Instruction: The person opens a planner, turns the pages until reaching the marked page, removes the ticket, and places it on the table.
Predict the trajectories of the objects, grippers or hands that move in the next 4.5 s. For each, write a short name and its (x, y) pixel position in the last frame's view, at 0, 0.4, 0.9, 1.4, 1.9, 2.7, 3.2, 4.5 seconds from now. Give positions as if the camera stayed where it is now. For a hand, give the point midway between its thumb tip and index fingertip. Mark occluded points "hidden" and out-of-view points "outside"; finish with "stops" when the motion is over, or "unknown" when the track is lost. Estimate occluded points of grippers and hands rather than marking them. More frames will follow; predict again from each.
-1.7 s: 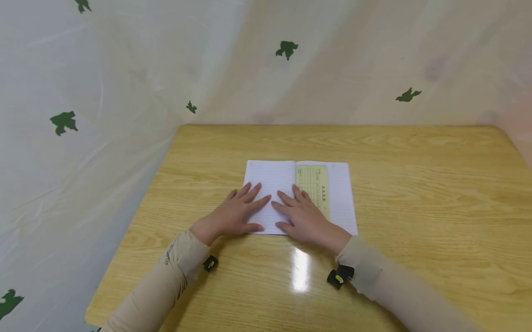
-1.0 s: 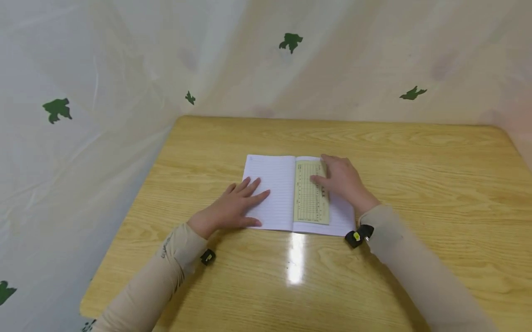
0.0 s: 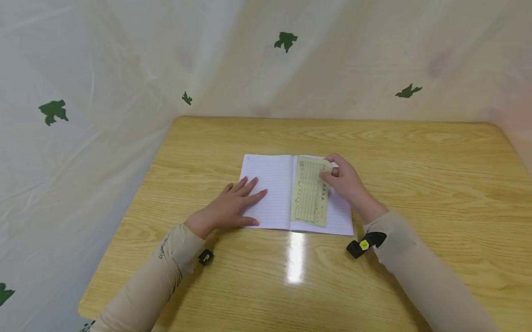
lined planner notebook: (292, 193) (292, 193) (292, 193) (292, 193) (292, 193) (292, 193) (293, 194) (322, 192)
yellow paper ticket: (312, 191) (315, 192) (318, 192) (334, 186) (378, 194) (388, 203) stops
right hand: (322, 168) (326, 165) (325, 166) (342, 160) (387, 166) (399, 186) (402, 177) (400, 172)

